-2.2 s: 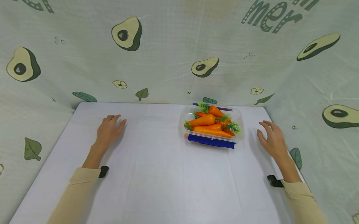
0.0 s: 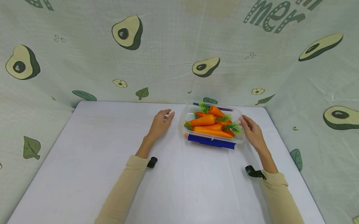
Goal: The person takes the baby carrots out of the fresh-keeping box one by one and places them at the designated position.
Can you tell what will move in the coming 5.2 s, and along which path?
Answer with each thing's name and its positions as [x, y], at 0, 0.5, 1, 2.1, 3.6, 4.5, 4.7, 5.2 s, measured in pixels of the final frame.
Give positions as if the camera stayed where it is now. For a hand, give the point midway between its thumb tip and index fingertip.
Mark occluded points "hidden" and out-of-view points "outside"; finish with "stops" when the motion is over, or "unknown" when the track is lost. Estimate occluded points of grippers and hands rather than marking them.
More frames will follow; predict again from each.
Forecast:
clear plastic box with blue latches: [212, 126] [212, 126] [212, 126] [206, 128] [185, 131] [172, 133] [170, 134] [169, 134]
orange carrot with green leaves: [217, 112] [217, 112] [217, 112] [211, 114] [191, 117] [178, 118] [176, 119] [175, 119]
orange carrot with green leaves: [204, 121] [204, 121] [204, 121] [198, 124] [176, 128] [164, 130] [162, 131] [160, 131]
orange carrot with green leaves: [202, 114] [202, 114] [202, 115] [196, 117] [175, 121] [163, 123] [161, 124] [160, 124]
left hand: [173, 112] [182, 113] [186, 114] [179, 117] [155, 123] [141, 126] [138, 127] [137, 127]
right hand: [246, 117] [245, 118] [244, 118] [238, 119] [216, 120] [204, 121] [202, 122] [200, 122]

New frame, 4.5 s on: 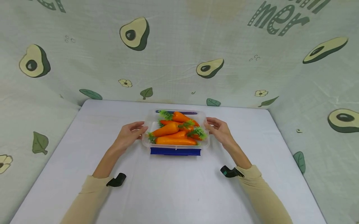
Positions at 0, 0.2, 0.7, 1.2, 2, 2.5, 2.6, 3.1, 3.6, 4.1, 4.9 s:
right hand: [207, 122] [205, 122] [203, 122] [202, 123] [201, 117] [189, 116] [188, 116] [181, 116] [174, 118] stops

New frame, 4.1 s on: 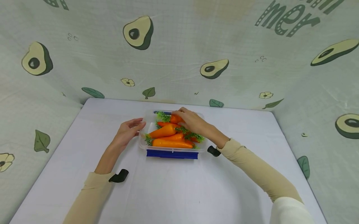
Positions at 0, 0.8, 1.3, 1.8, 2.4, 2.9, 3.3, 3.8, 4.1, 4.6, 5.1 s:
orange carrot with green leaves: [178, 119] [181, 120] [188, 117] [196, 115] [212, 117] [216, 126] [216, 131] [217, 133] stops
right hand: [175, 119] [176, 118] [182, 111] [193, 104] [213, 106] [218, 115] [219, 120] [221, 122] [221, 123] [222, 125] [224, 126]

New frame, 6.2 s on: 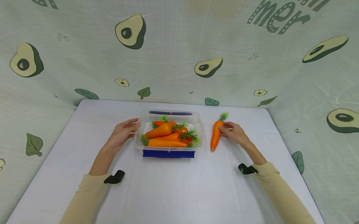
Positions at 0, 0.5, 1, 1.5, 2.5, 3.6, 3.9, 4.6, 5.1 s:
orange carrot with green leaves: [160, 131] [160, 131] [160, 131] [160, 131] [160, 131] [160, 131] [160, 131] [170, 127] [179, 122]
right hand: [223, 127] [226, 125] [220, 117] [204, 114] [171, 118] [161, 132] [162, 131] [176, 129] [186, 125]

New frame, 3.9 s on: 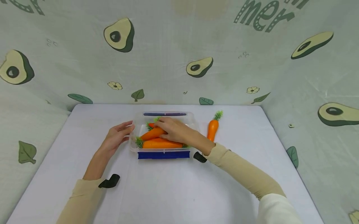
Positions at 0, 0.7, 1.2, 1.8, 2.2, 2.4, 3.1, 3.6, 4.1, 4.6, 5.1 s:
orange carrot with green leaves: [155, 133] [164, 128] [173, 123] [189, 113] [201, 112] [207, 113] [222, 115] [230, 120] [231, 125] [228, 127] [225, 127]
right hand: [156, 132] [169, 129] [179, 125] [196, 118] [208, 117] [215, 118] [229, 121] [237, 125] [239, 129] [235, 131] [231, 134]

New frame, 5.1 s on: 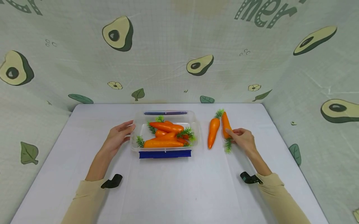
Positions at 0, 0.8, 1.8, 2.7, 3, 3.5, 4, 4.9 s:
right hand: [232, 132] [233, 131] [224, 119] [200, 115] [191, 117] [180, 121] [175, 124] [173, 129]

